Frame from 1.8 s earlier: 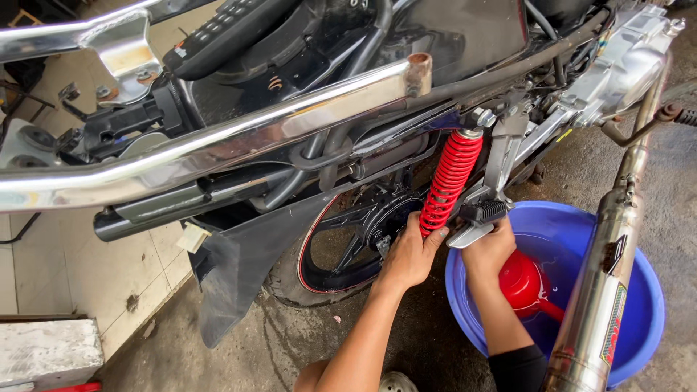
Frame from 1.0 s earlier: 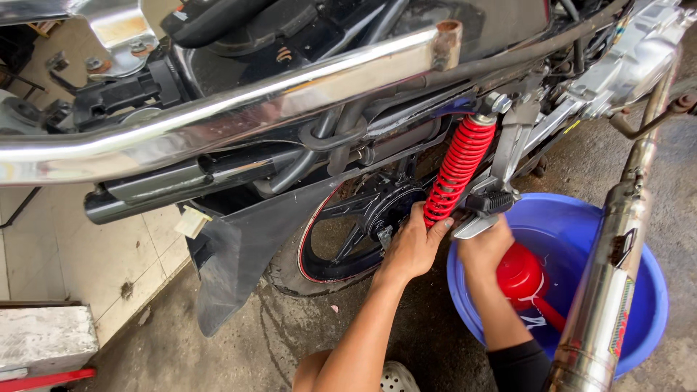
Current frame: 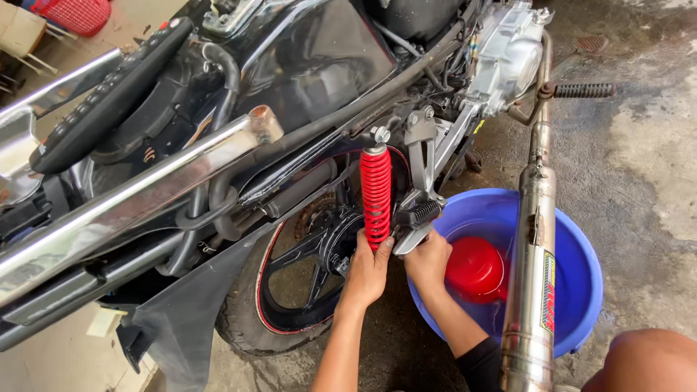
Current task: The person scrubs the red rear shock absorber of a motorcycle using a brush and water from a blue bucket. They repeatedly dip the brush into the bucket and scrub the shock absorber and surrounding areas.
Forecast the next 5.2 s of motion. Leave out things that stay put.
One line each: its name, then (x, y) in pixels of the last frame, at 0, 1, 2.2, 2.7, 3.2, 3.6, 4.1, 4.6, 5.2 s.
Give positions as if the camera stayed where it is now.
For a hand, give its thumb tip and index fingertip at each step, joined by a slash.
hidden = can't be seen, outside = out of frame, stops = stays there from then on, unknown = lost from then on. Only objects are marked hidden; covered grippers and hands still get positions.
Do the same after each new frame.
blue plastic bucket: (504, 274) (504, 274) (504, 274) (504, 274) (506, 274) (501, 275) (454, 342) (435, 353) (416, 344)
red plastic water scoop: (475, 268) (475, 268) (475, 268) (475, 268) (475, 268) (475, 268) (439, 322) (433, 309) (435, 323)
small dark scrubbing brush: hidden hidden hidden hidden (460, 312) (478, 310) (426, 370) (423, 336) (421, 298)
left hand: (388, 235)/(375, 229) (390, 236)/(378, 230) (390, 237)/(379, 231) (390, 237)/(378, 231) (402, 282)/(374, 272) (411, 353)/(388, 345) (384, 338)/(372, 320) (361, 330)/(350, 316) (378, 303)/(359, 279)
right hand: (407, 231)/(414, 232) (412, 229)/(423, 227) (412, 227)/(421, 223) (403, 247)/(413, 241) (457, 312)/(449, 311) (480, 333)/(477, 330) (430, 391)/(427, 391) (437, 352)/(447, 339) (414, 303)/(408, 278)

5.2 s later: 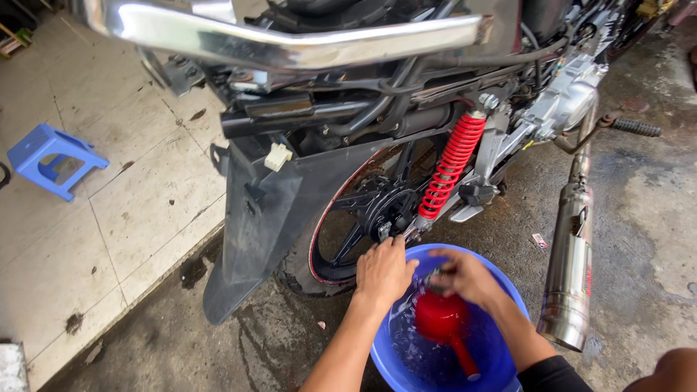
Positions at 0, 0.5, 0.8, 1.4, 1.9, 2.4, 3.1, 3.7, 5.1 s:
small dark scrubbing brush: (439, 281) (459, 230) hidden hidden hidden hidden hidden hidden hidden
left hand: (415, 263)/(399, 241) (439, 237)/(416, 192) (441, 225)/(414, 197) (445, 227)/(411, 194) (442, 212)/(415, 197) (442, 211)/(418, 199) (442, 232)/(417, 194) (438, 224)/(408, 197) (435, 226)/(409, 198)
right hand: (432, 283)/(429, 262) (446, 232)/(450, 230) (440, 235)/(440, 226) (438, 227)/(437, 222) (452, 228)/(450, 222) (450, 213)/(452, 210) (440, 224)/(453, 218) (439, 224)/(451, 221) (442, 219)/(453, 217)

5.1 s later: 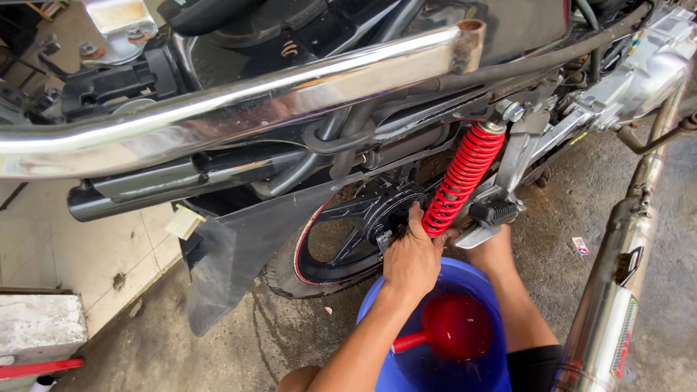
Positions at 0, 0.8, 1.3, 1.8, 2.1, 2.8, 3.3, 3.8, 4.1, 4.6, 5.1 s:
right hand: (456, 221)/(469, 219) (461, 219)/(473, 217) (461, 219)/(472, 217) (463, 217)/(474, 216) (464, 218)/(474, 216) (465, 221)/(474, 219) (468, 218)/(476, 217) (470, 217)/(477, 215) stops

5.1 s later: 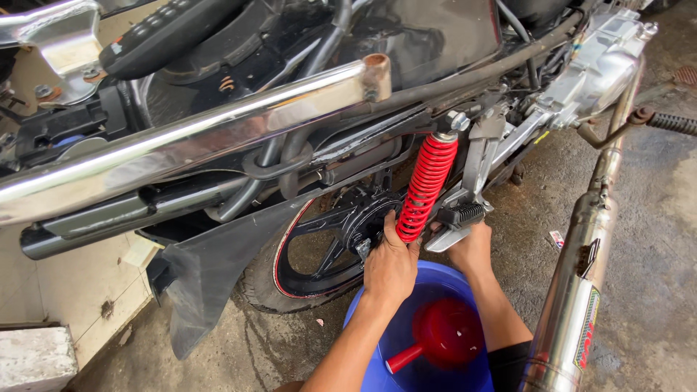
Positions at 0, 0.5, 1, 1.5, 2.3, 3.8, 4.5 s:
small dark scrubbing brush: hidden hidden hidden hidden hidden (676, 243) outside
left hand: (416, 242)/(389, 213) (416, 241)/(388, 213) (417, 241)/(390, 212) (417, 241)/(389, 212) (414, 240)/(387, 212) (374, 275)/(387, 251) (409, 250)/(398, 238)
right hand: (453, 220)/(457, 218) (455, 219)/(459, 217) (456, 221)/(460, 219) (456, 220)/(458, 218) (463, 218)/(465, 215) (684, 248)/(684, 245) outside

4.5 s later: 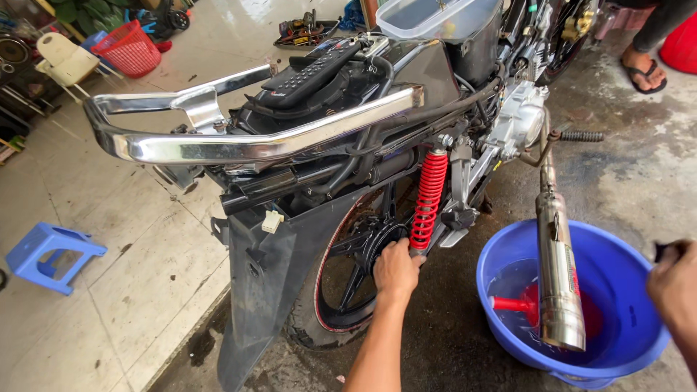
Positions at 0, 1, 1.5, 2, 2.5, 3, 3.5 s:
left hand: (422, 258)/(410, 251) (423, 255)/(415, 232) (424, 249)/(408, 236) (426, 250)/(408, 238) (426, 252)/(409, 238) (427, 251)/(408, 236) (432, 233)/(407, 221)
right hand: (668, 248)/(667, 248) (415, 281)/(430, 244) (410, 281)/(414, 264) (408, 272)/(421, 249) (406, 277)/(422, 253) (412, 263)/(424, 240) (413, 264)/(424, 239)

